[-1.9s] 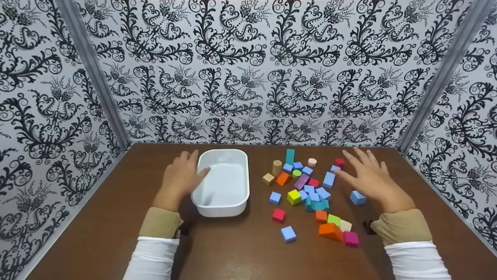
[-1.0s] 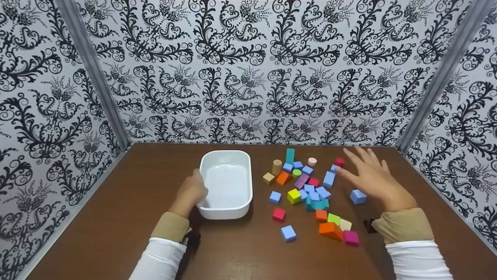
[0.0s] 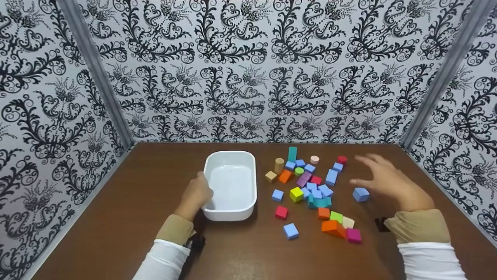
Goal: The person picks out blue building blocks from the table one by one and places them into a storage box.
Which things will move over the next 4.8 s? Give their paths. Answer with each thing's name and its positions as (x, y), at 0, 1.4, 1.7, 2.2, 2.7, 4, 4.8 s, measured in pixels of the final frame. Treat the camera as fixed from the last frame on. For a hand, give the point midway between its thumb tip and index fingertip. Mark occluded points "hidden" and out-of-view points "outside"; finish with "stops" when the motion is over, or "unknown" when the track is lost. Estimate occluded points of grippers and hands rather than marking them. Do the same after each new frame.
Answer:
blue cube block: (361, 194) (351, 184) (329, 178) (287, 174) (249, 173) (239, 195) (238, 198)
right hand: (353, 171) (348, 190) (324, 183) (283, 178) (246, 175) (236, 199) (235, 202)

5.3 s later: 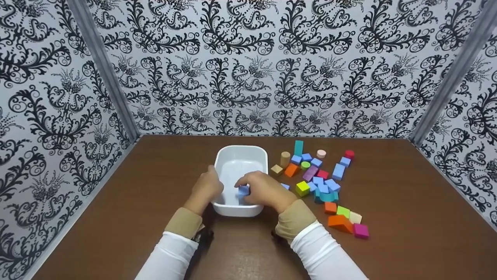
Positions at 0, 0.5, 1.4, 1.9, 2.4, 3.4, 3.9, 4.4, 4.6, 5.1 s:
right hand: (241, 195) (240, 196) (240, 194) (265, 169) (308, 166) (329, 184) (334, 187) (330, 184) (329, 182) (318, 172)

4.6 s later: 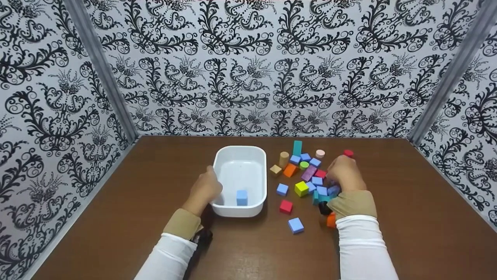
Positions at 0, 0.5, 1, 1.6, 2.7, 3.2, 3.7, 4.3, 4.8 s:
flat blue square block: hidden hidden (299, 167) (272, 171) (245, 193) (249, 198) stops
right hand: (328, 182) (317, 172) (301, 168) (272, 173) (247, 199) (251, 196) (250, 197) (247, 202) (248, 203)

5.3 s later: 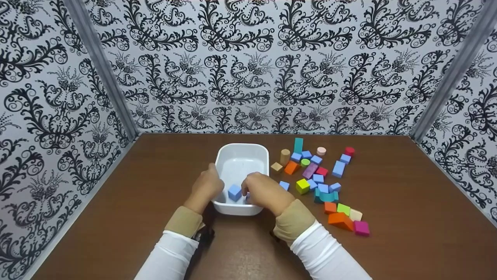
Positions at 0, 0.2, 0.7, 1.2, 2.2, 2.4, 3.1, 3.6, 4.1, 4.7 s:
flat blue square block: (318, 178) (318, 178) (318, 178) (318, 178) (318, 178) (316, 179) (316, 177) (307, 170) (290, 168) (266, 173)
right hand: (247, 200) (247, 197) (254, 181) (288, 170) (317, 182) (317, 182) (316, 179) (308, 172) (288, 171) (262, 175)

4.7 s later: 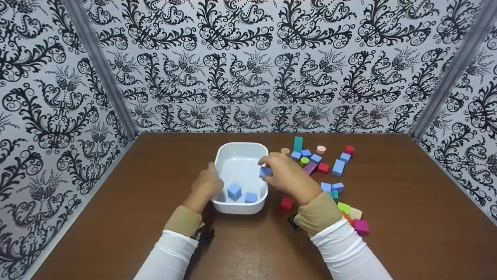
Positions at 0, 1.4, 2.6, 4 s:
flat blue square block: (266, 172) (251, 192) (250, 198) (249, 202)
right hand: (262, 174) (248, 197) (247, 197) (281, 178)

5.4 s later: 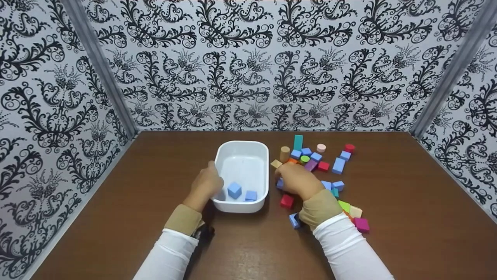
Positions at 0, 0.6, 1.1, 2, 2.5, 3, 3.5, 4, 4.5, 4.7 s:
flat blue square block: (280, 184) (278, 173) (267, 168) (244, 184) (243, 191) (246, 191) (246, 191) (246, 191) (240, 197) (240, 197)
right hand: (280, 185) (280, 174) (264, 171) (242, 190) (242, 195) stops

